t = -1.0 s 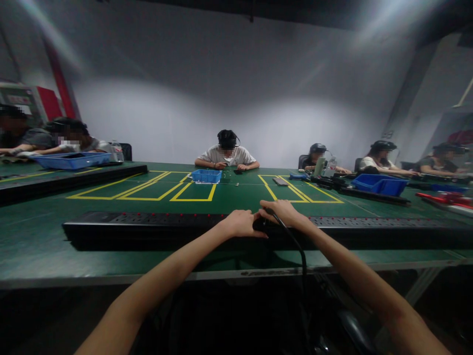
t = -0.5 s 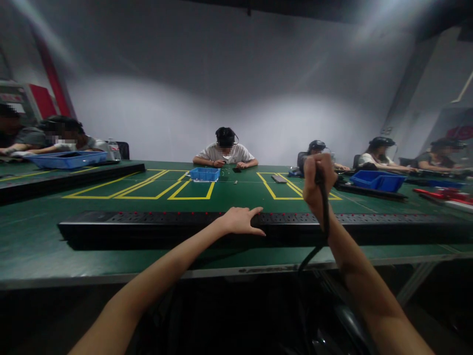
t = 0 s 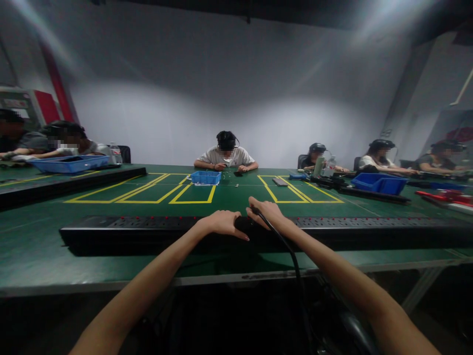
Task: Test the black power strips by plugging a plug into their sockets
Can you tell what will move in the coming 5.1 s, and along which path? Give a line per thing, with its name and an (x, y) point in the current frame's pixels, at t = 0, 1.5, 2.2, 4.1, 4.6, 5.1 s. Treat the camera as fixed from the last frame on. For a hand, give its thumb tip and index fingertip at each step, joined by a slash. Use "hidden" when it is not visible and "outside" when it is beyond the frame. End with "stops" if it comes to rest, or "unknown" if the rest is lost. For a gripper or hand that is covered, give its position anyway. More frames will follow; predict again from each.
black plug with cord: (245, 221) (268, 222) stops
long black power strip: (265, 235) (275, 233) (275, 233) hidden (275, 234) (276, 232)
left hand: (241, 229)/(239, 222) (266, 229)/(265, 219) (266, 229)/(266, 219) unknown
right hand: (248, 208)/(252, 207) (271, 213)/(272, 213) stops

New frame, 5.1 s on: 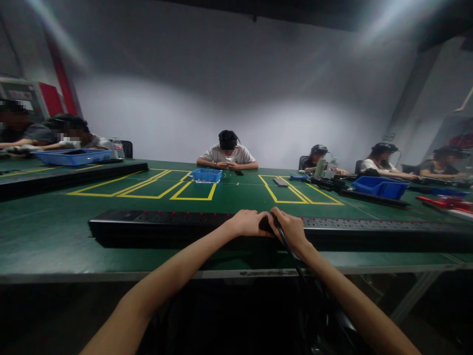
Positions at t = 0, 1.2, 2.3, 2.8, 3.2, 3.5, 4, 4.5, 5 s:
black plug with cord: (267, 223) (267, 222) (287, 185) (263, 211) (249, 221) (250, 222) (265, 222) stops
long black power strip: (276, 232) (277, 233) (275, 232) (275, 232) (274, 232) (275, 233) (286, 234) stops
left hand: (265, 228)/(265, 219) (266, 227)/(265, 218) (243, 225)/(243, 216) (242, 226)/(240, 219) (243, 227)/(241, 220) (245, 227)/(242, 220) (263, 231)/(264, 218) stops
right hand: (271, 216)/(272, 215) (272, 218)/(272, 216) (291, 184)/(286, 180) (259, 203)/(262, 206) (258, 218)/(260, 215) (258, 216)/(260, 213) (270, 216)/(272, 212) stops

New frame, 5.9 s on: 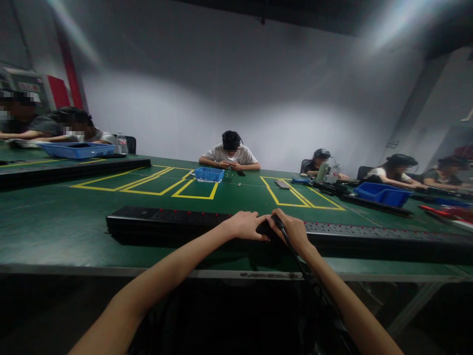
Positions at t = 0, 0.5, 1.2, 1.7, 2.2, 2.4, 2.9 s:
black plug with cord: (266, 227) (266, 227) (266, 227) (266, 227) (265, 226) (355, 192) (260, 221)
left hand: (264, 234)/(266, 221) (264, 233)/(266, 221) (264, 233)/(265, 221) (264, 233)/(265, 221) (266, 235)/(266, 221) (267, 236)/(268, 218) (260, 230)/(256, 220)
right hand: (270, 220)/(273, 217) (270, 219)/(273, 216) (270, 219)/(273, 216) (270, 219)/(273, 217) (273, 215)/(277, 214) (347, 185)/(336, 177) (258, 212)/(263, 209)

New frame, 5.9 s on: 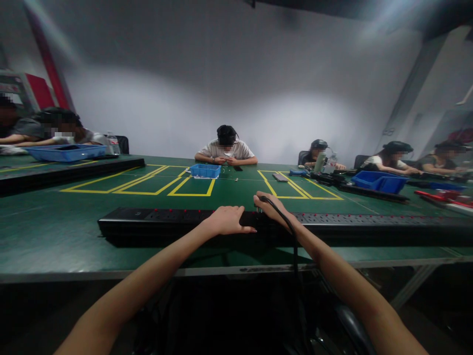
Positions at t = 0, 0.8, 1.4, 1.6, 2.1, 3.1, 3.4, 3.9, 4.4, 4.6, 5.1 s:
black plug with cord: (261, 208) (249, 218) (257, 218) (260, 218) stops
long black power strip: (281, 229) (282, 229) (288, 229) stops
left hand: (249, 224)/(243, 215) (248, 224)/(243, 216) (252, 222)/(248, 215) (258, 223)/(256, 214) stops
right hand: (255, 198)/(257, 203) (254, 212)/(259, 209) (262, 212)/(264, 210) (265, 212)/(268, 209) (266, 212)/(269, 210) unknown

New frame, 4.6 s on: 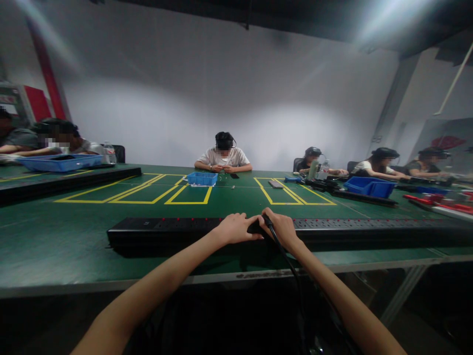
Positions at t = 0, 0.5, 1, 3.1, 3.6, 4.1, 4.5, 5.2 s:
black plug with cord: (257, 226) (257, 226) (257, 226) (257, 226) (257, 226) (258, 224) (285, 187) (245, 225)
left hand: (255, 232)/(254, 221) (255, 232)/(254, 221) (255, 232)/(255, 220) (255, 232)/(255, 221) (255, 232)/(255, 220) (255, 232)/(254, 220) (253, 230)/(248, 217) (244, 232)/(241, 224)
right hand: (262, 217)/(264, 216) (262, 217)/(264, 216) (262, 217)/(264, 216) (262, 218)/(264, 216) (262, 217)/(264, 217) (262, 211)/(265, 216) (283, 180)/(281, 180) (249, 219)/(250, 214)

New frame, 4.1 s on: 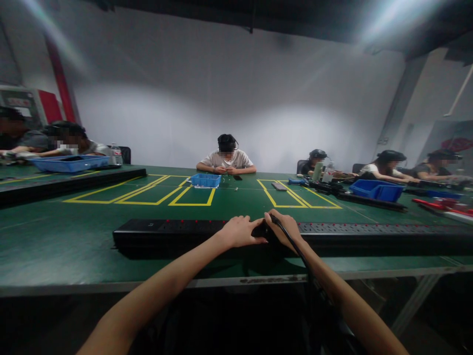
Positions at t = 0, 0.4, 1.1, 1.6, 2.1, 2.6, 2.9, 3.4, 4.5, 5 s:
black plug with cord: (262, 228) (290, 190) (248, 228) stops
left hand: (259, 236)/(258, 223) (257, 233)/(252, 220) (248, 235)/(244, 227) (250, 237)/(250, 226) stops
right hand: (266, 214)/(269, 219) (289, 183)/(286, 183) (252, 223)/(254, 217) (252, 222)/(257, 220) (252, 222)/(257, 219) stops

